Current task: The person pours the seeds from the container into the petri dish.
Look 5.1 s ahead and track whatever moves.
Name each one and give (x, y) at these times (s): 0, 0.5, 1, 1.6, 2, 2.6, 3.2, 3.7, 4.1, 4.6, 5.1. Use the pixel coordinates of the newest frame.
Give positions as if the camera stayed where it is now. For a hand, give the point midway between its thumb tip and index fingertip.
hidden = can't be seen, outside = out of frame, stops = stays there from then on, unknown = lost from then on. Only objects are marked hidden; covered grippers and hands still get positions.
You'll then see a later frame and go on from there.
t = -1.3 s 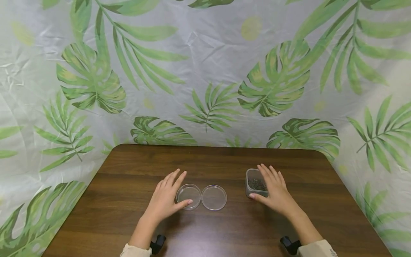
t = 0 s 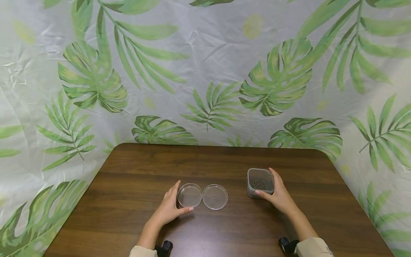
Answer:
clear square plastic seed container: (260, 183) (260, 183) (260, 183) (260, 182) (260, 183) (260, 181) (257, 178) (250, 176) (244, 175) (236, 174) (230, 175)
right hand: (265, 178) (266, 178) (266, 179) (266, 179) (266, 180) (265, 178) (261, 175) (255, 173) (248, 173) (239, 172) (233, 173)

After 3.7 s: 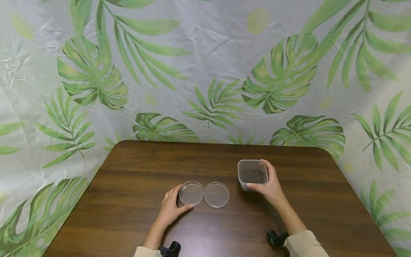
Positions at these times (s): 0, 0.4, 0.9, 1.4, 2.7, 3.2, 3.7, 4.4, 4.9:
clear square plastic seed container: (252, 174) (246, 174) (238, 173) (232, 173) (218, 176) (213, 176) (210, 178) (206, 179) (205, 180)
right hand: (257, 172) (250, 171) (241, 171) (235, 172) (221, 174) (216, 175) (211, 177) (208, 179) (206, 180)

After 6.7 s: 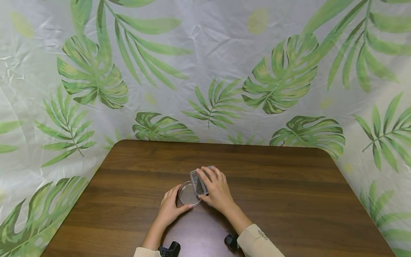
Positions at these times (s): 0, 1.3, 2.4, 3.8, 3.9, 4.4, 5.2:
clear square plastic seed container: (201, 181) (201, 181) (203, 179) (210, 177) (210, 177) (212, 177) (217, 176)
right hand: (201, 183) (201, 182) (206, 179) (214, 175) (214, 175) (217, 175) (222, 174)

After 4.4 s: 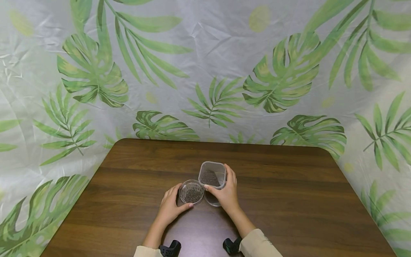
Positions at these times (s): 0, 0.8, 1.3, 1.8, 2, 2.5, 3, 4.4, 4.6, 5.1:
clear square plastic seed container: (213, 176) (217, 175) (222, 174) (227, 174) (231, 174) (237, 176) (244, 178) (258, 180) (258, 180) (261, 181)
right hand: (217, 174) (223, 173) (227, 172) (233, 173) (236, 173) (242, 175) (248, 178) (262, 179) stops

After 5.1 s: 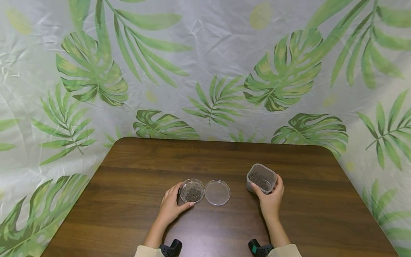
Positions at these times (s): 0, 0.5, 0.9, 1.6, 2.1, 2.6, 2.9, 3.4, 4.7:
right hand: (266, 179) (267, 179) (269, 179) (271, 176) (262, 177) (245, 181) (238, 183) (232, 187) (224, 191)

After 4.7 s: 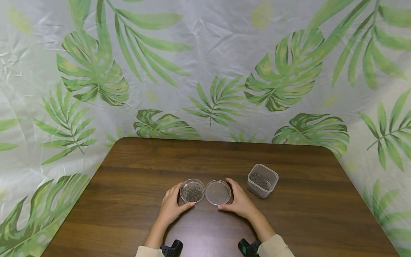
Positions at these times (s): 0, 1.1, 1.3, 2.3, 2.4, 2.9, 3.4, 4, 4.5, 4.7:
clear round petri dish lid: (218, 193) (218, 193) (218, 192) (215, 190) (215, 190) (213, 189) (211, 188) (209, 188) (207, 187) (205, 187)
right hand: (224, 191) (223, 191) (223, 190) (220, 187) (219, 186) (216, 185) (213, 185) (210, 185) stops

